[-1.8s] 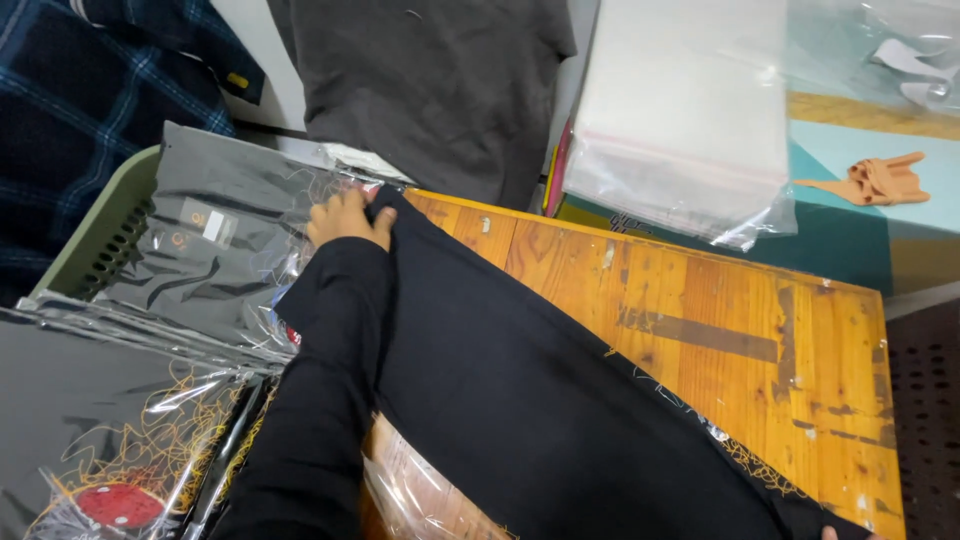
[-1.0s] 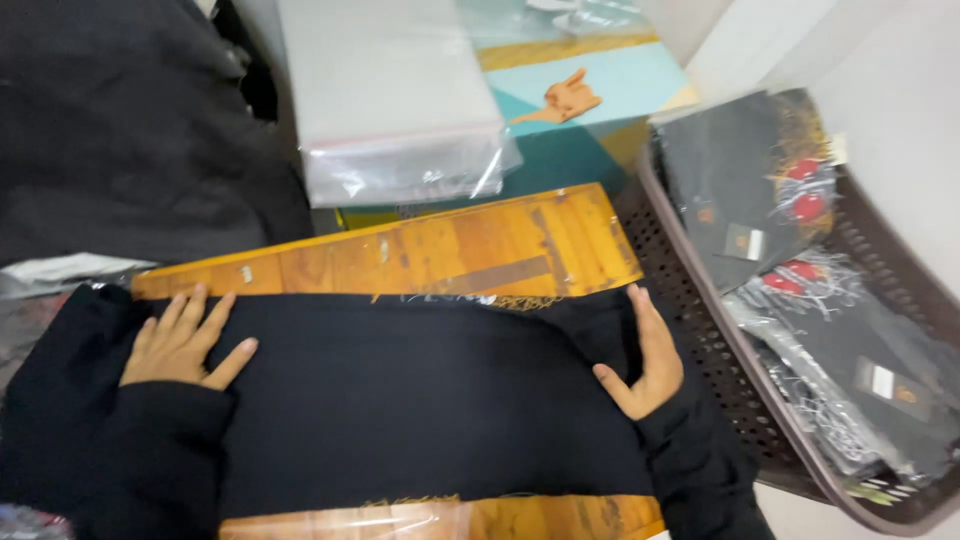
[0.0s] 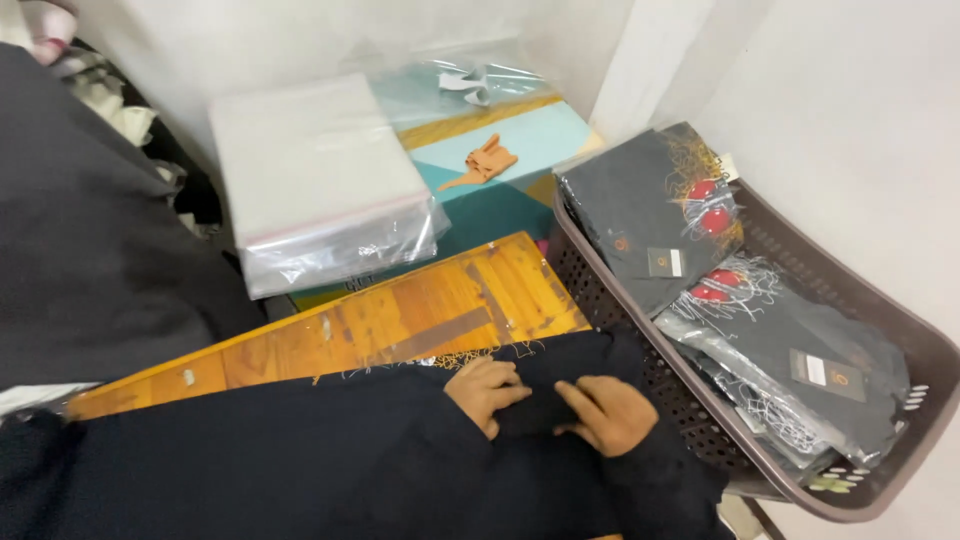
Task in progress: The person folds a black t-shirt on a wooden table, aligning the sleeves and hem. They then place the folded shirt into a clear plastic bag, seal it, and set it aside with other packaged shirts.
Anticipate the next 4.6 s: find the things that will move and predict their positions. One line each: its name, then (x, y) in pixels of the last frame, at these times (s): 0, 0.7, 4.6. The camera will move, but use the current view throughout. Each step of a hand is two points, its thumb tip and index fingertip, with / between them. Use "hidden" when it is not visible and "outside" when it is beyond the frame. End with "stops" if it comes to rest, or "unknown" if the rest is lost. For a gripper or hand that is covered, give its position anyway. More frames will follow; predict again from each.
black t-shirt with colorful print: (338, 465) (343, 458) (358, 491)
left hand: (506, 409)/(533, 386) (520, 426)/(501, 409) outside/(67, 528)
right hand: (563, 418)/(563, 380) (656, 443)/(647, 394) (516, 452)/(496, 402)

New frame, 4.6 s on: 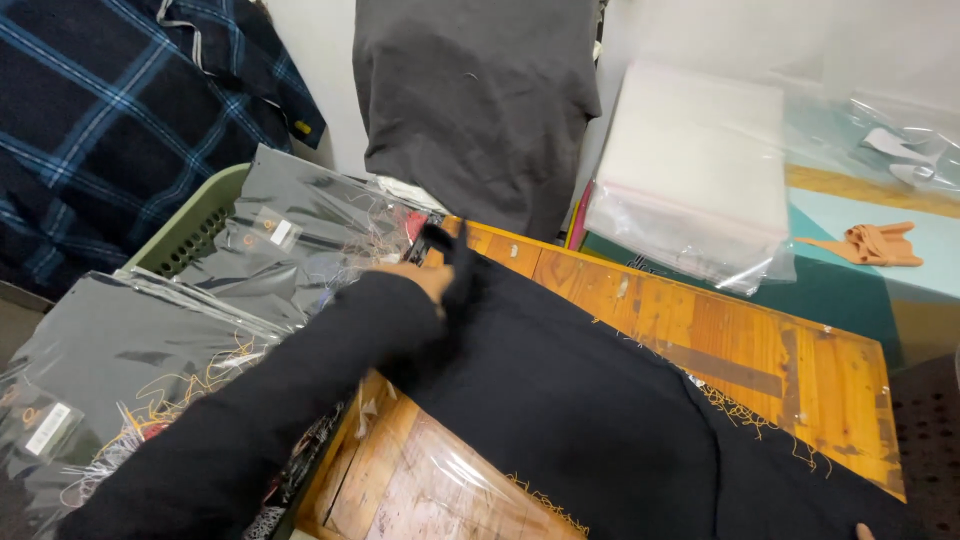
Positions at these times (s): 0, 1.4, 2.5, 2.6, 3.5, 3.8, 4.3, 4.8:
black t-shirt with colorful print: (615, 428) (607, 423) (601, 421) (607, 424) (658, 451) (657, 451) (657, 456) (674, 451)
left hand: (439, 313)/(442, 290) (535, 459)/(506, 445) (491, 419)/(497, 364) (505, 470)/(523, 420) (553, 495)/(565, 487) (567, 479)/(576, 473) (575, 478)/(575, 479) (538, 414)/(547, 363)
right hand: (784, 531)/(790, 471) (607, 360)/(638, 306) (604, 344)/(600, 315) (631, 361)/(625, 333) (649, 377)/(636, 368) (664, 363)/(664, 348) (659, 348)/(665, 349) (558, 445)/(572, 388)

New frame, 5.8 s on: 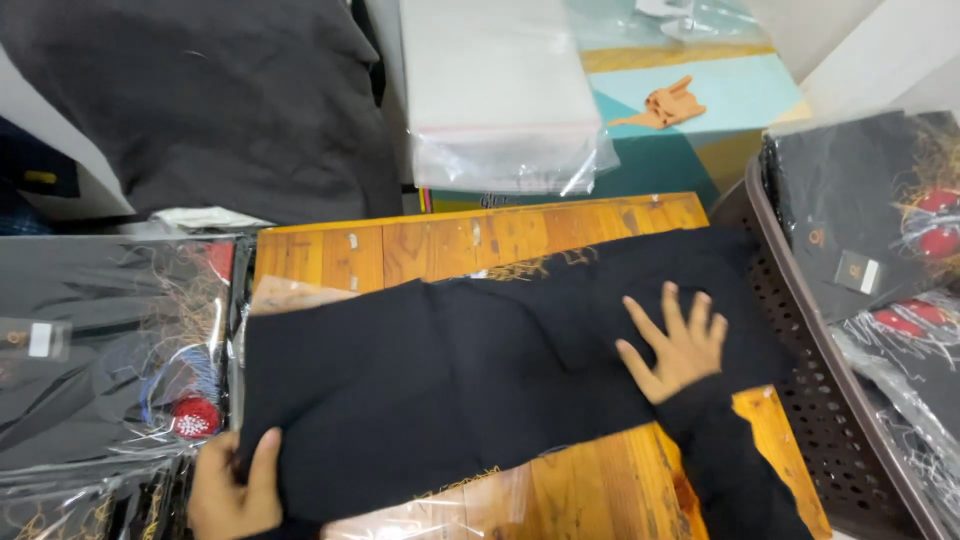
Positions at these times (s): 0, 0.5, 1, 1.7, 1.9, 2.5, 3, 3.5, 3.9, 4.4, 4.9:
black t-shirt with colorful print: (510, 368) (505, 415) (489, 422) (468, 386) (486, 374) (485, 377) (533, 350) (506, 366) (501, 364) (504, 361) (499, 346)
right hand: (621, 346)/(630, 299) (653, 423)/(664, 382) (722, 295)/(757, 314) (613, 218)/(663, 167) (533, 338)/(536, 285) outside/(255, 524) (406, 433)/(388, 337) (373, 409)/(398, 377) (366, 406)/(385, 388) (451, 371)/(471, 330) (432, 446)/(420, 385)

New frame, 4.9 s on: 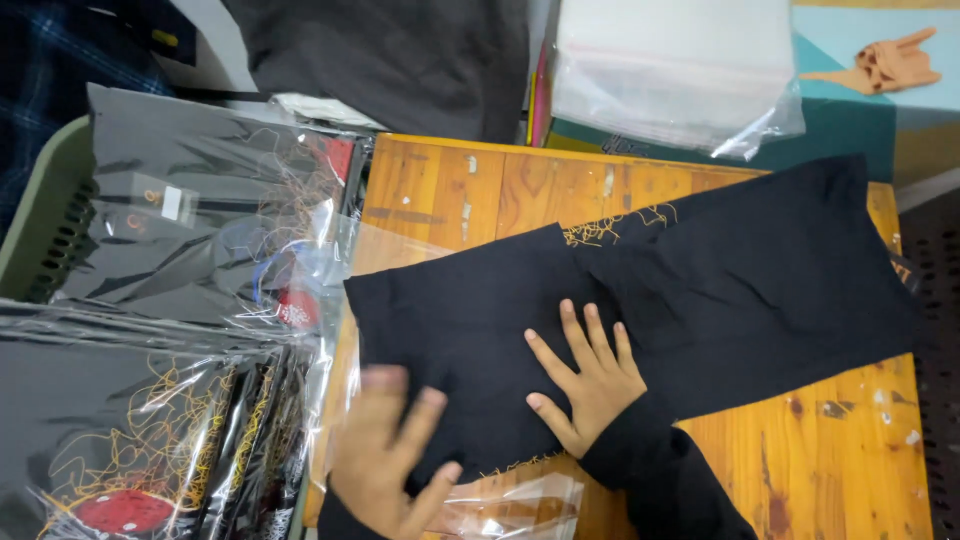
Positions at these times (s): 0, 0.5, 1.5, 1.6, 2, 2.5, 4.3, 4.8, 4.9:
black t-shirt with colorful print: (630, 315) (637, 323) (636, 330) (635, 335) (632, 325) (629, 324) (726, 369) (692, 388) (708, 384)
left hand: (455, 465)/(434, 398) (401, 437)/(383, 385) (421, 328)/(396, 277) (416, 326)/(393, 278) (422, 335)/(399, 281) (431, 392)/(397, 340) (590, 472)/(642, 377) (654, 493)/(689, 418) outside/(741, 430)
right hand: (529, 397)/(529, 333) (567, 342)/(596, 313) (520, 270)/(521, 225) (544, 258)/(547, 218) (544, 244)/(564, 211) (555, 381)/(548, 326) (672, 522)/(700, 476) outside/(699, 519) outside/(710, 521)

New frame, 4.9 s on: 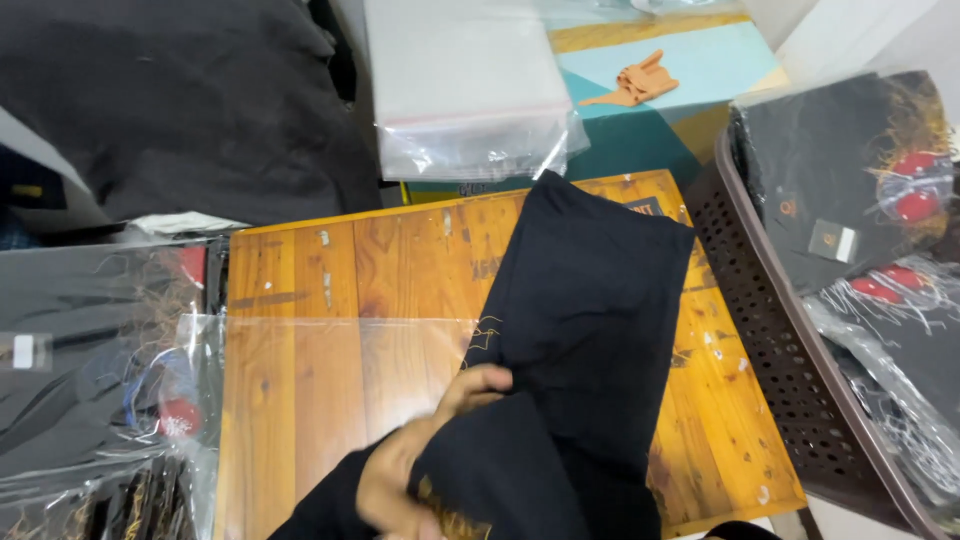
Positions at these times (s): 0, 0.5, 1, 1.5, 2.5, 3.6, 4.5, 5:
black t-shirt with colorful print: (570, 375) (557, 377) (579, 366) (571, 322) (587, 317) (594, 308) (585, 312) (588, 317)
left hand: outside/(510, 401) (442, 520)/(522, 407) (483, 386)/(485, 338) (545, 208)/(525, 198) (551, 216)/(557, 189) (541, 317)/(527, 261) (481, 348)/(479, 327) (471, 399)/(475, 328)
right hand: outside/(648, 505) outside/(750, 471) (733, 426)/(740, 382) (669, 260)/(693, 250) (681, 258)/(704, 234) (611, 403)/(672, 367) (629, 472)/(653, 449) (639, 460)/(662, 448)

